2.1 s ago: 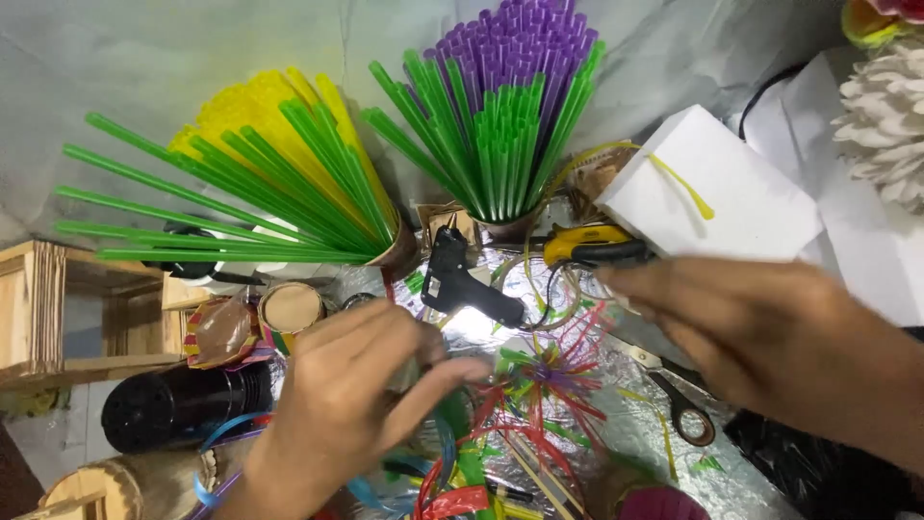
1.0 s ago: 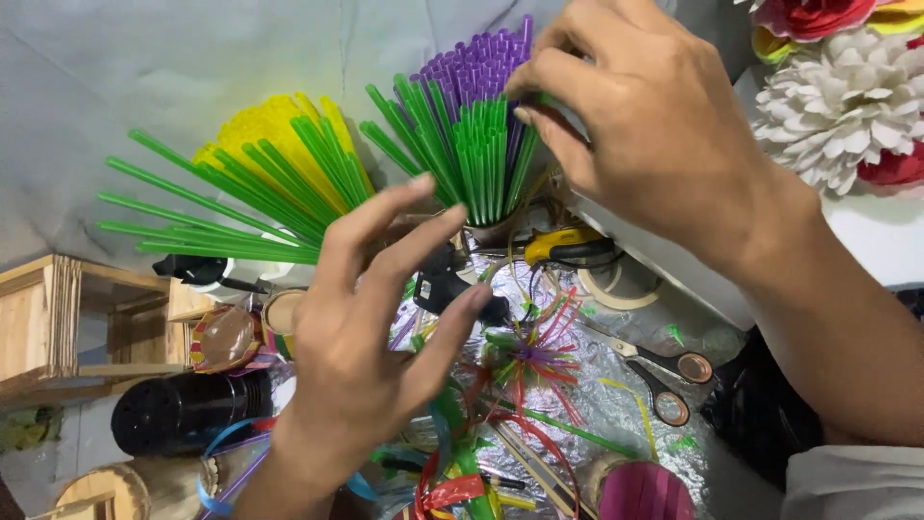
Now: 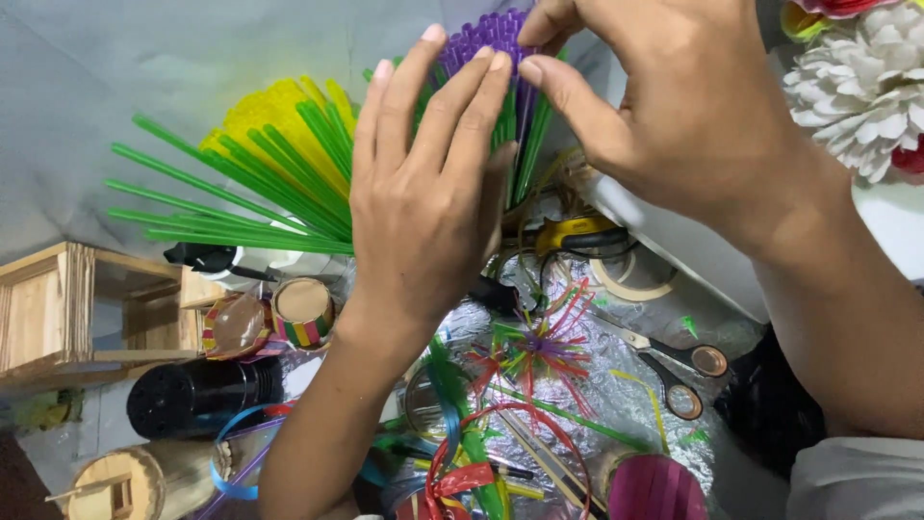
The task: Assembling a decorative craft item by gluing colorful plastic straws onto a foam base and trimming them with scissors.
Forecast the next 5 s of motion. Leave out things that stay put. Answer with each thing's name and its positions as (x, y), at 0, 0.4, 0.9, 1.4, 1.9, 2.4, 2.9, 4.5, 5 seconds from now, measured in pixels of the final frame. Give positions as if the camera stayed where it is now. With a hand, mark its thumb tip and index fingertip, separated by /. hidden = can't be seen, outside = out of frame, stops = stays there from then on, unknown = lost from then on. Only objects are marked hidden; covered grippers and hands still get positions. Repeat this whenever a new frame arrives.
purple plastic straw: hidden hidden hidden hidden hidden hidden hidden (540, 45) (730, 80)
black strap bundle: (206, 259) (206, 259) (206, 259) (188, 250) (220, 258) (241, 265) (234, 274) (244, 260) (244, 260)
left hand: (518, 142)/(508, 64) (221, 256)/(211, 273) (152, 253)/(142, 243) (127, 254)/(129, 246) (207, 258)/(187, 263) (190, 260)/(157, 285) (214, 262)/(203, 271) (514, 127)/(506, 65) (526, 147)/(497, 64)
right hand: (534, 60)/(536, 50) (534, 74)/(555, 36) (513, 110)/(521, 60) (512, 127)/(518, 78) (506, 141)/(517, 96) (514, 130)/(521, 89) (550, 68)/(524, 11) (537, 75)/(544, 51) (845, 105)/(851, 108)

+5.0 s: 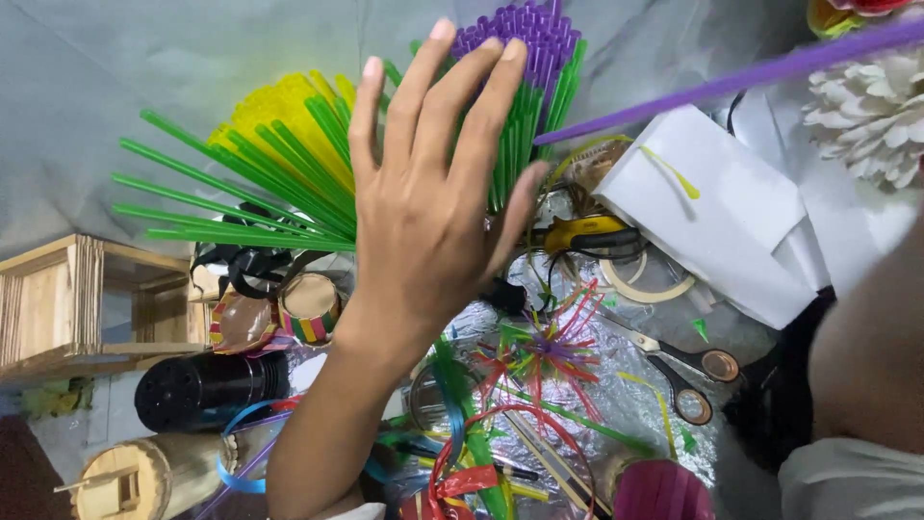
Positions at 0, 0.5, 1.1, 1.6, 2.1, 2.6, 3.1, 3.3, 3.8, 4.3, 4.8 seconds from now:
purple plastic straw: (751, 78) (747, 325) (502, 320) (396, 397) (364, 377) (334, 446) (342, 465) (344, 472) (350, 486) (456, 441) (547, 403)
straw flower decoration on white foam base: (546, 348) (546, 348) (546, 348) (546, 348) (549, 360) (459, 345) (335, 401) (359, 387) (343, 375) stops
left hand: (543, 149)/(515, 63) (573, 328)/(549, 258) (545, 320)/(550, 313) (425, 388)/(465, 355) (398, 372)/(427, 334) (347, 436)/(365, 365) (322, 514)/(348, 464) (326, 499)/(340, 438) (354, 481)/(369, 396) (615, 509)/(645, 469) (573, 385)/(594, 353)
right hand: (871, 105)/(877, 109) (914, 353)/(844, 289) (610, 357)/(629, 332) (675, 349)/(657, 339) (567, 382)/(531, 322) (463, 370)/(438, 333) (398, 398)/(411, 383) (410, 379)/(383, 353) (403, 391)/(420, 367) (650, 355)/(624, 327) (678, 394)/(658, 349)

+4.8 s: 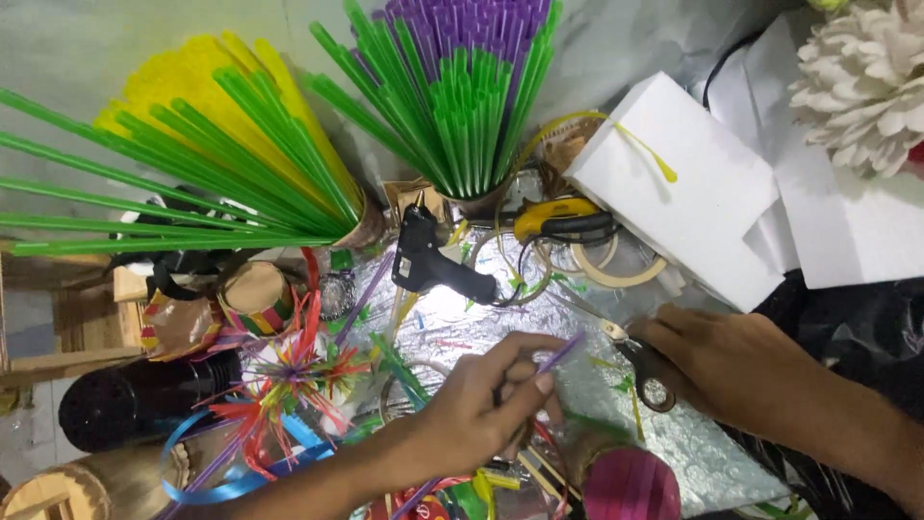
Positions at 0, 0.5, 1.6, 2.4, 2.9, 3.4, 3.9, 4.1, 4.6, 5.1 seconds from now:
purple plastic straw: (520, 397) (508, 357) (474, 372) (470, 369) (473, 354) (486, 354) (484, 355) (484, 355) (484, 355) (456, 338)
black-handled scissors: (635, 354) (652, 339) (593, 350) (588, 358) (588, 356) (579, 357) (578, 358) (578, 359) (579, 358) (601, 345)
left hand: (547, 378)/(568, 342) (523, 333)/(542, 307) (499, 319)/(512, 286) (510, 327)/(507, 326) (502, 319)/(506, 322) (514, 323)/(511, 337) (513, 321)/(512, 334) (515, 324)/(512, 335) (515, 322)/(513, 333) (466, 301)/(481, 297)
right hand: (649, 374)/(630, 329) (694, 387)/(666, 337) (603, 409)/(580, 329) (613, 392)/(580, 333) (601, 397)/(572, 329) (603, 399)/(572, 333) (601, 394)/(571, 333) (602, 394)/(573, 330) (599, 397)/(571, 328) (632, 388)/(597, 328)

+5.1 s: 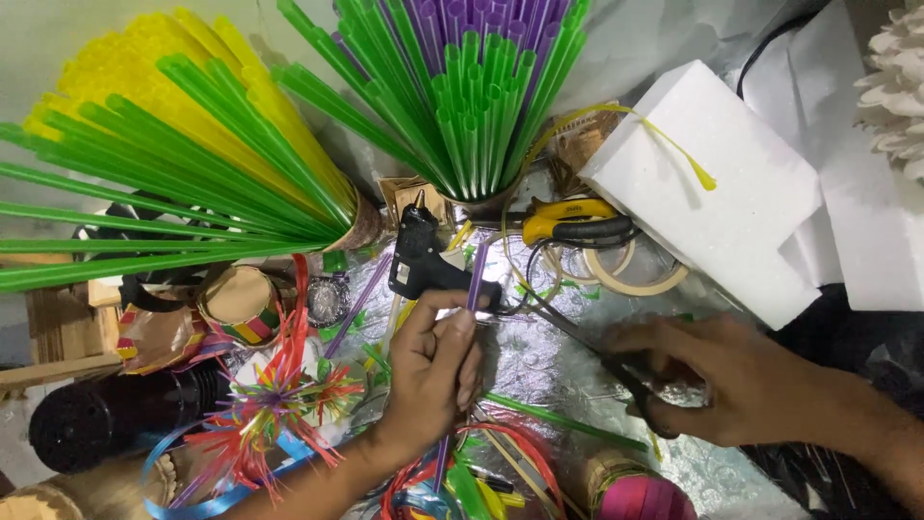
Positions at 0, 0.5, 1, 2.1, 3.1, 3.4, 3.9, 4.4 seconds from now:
purple plastic straw: (459, 368) (473, 394) (516, 421) (669, 425) (623, 430) stops
straw flower decoration on white foam base: (284, 402) (284, 402) (284, 402) (277, 403) (229, 440) (220, 433) (366, 345) (389, 346)
black-handled scissors: (614, 361) (607, 348) (684, 327) (684, 327) (684, 327) (684, 327) hidden hidden
black hot glue gun: (429, 267) (429, 267) (429, 267) (429, 267) (419, 273) (459, 319) (733, 385) (670, 440)
left hand: (469, 319)/(486, 314) (484, 332)/(510, 362) (545, 387)/(559, 401) (314, 451)/(282, 434) (324, 427)/(247, 396) (329, 450)/(276, 368) (480, 430)/(457, 331) (478, 404)/(470, 399)
right hand: (646, 409)/(610, 345) (618, 393)/(595, 359) (547, 354)/(550, 376) (540, 390)/(568, 375) (438, 304)/(460, 273) (495, 353)/(478, 298) (706, 430)/(634, 396) (679, 473)/(590, 414)

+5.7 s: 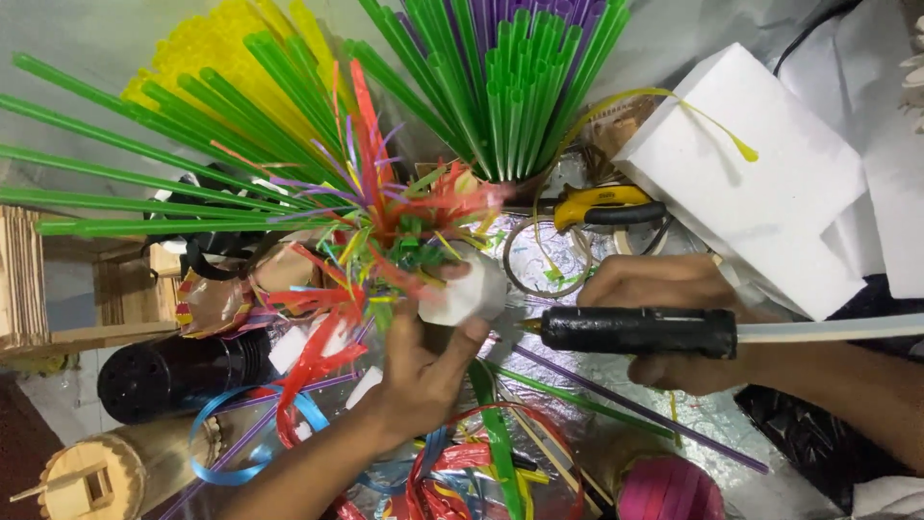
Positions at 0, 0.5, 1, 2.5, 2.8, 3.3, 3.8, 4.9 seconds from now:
left hand: (472, 317)/(463, 273) (490, 330)/(485, 270) (497, 342)/(480, 284) (503, 360)/(477, 303) stops
right hand: (632, 372)/(584, 328) (627, 364)/(579, 317) (630, 351)/(598, 322) (606, 359)/(599, 334) (607, 367)/(597, 332) (599, 363)/(599, 332) stops

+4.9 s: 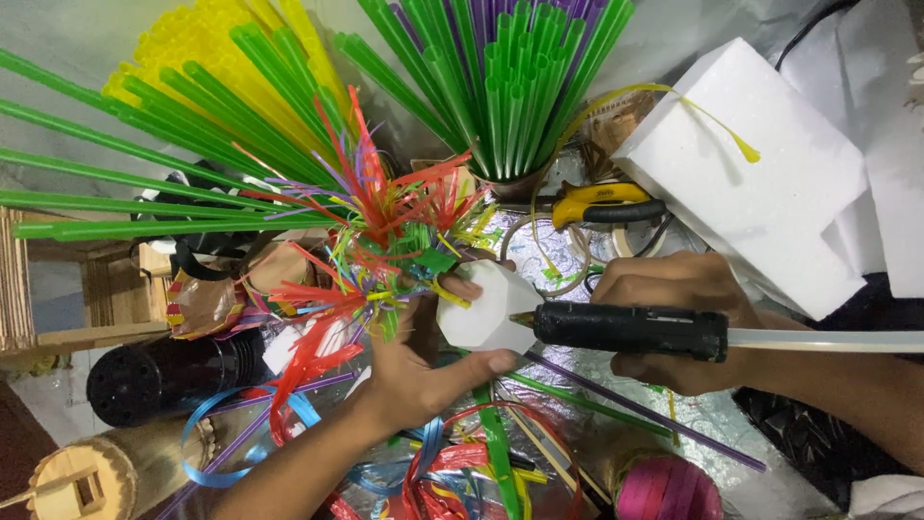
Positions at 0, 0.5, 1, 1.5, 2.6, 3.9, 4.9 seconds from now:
straw flower decoration on white foam base: (426, 267) (415, 267) (408, 268) (393, 267) (363, 271) (232, 319) (211, 330)
black hot glue gun: (627, 331) (626, 333) (626, 333) (624, 335) (623, 334) (533, 336) (430, 247)
left hand: (504, 356)/(475, 305) (493, 361)/(464, 306) (490, 362)/(462, 305) (481, 360)/(455, 304) (469, 361)/(439, 298) (345, 421)/(302, 326) (334, 439)/(274, 338)
right hand: (598, 362)/(607, 334) (598, 364)/(606, 338) (599, 365)/(605, 337) (600, 368)/(604, 337) (598, 371)/(603, 337) (551, 353)/(536, 317) (442, 278)/(468, 240)

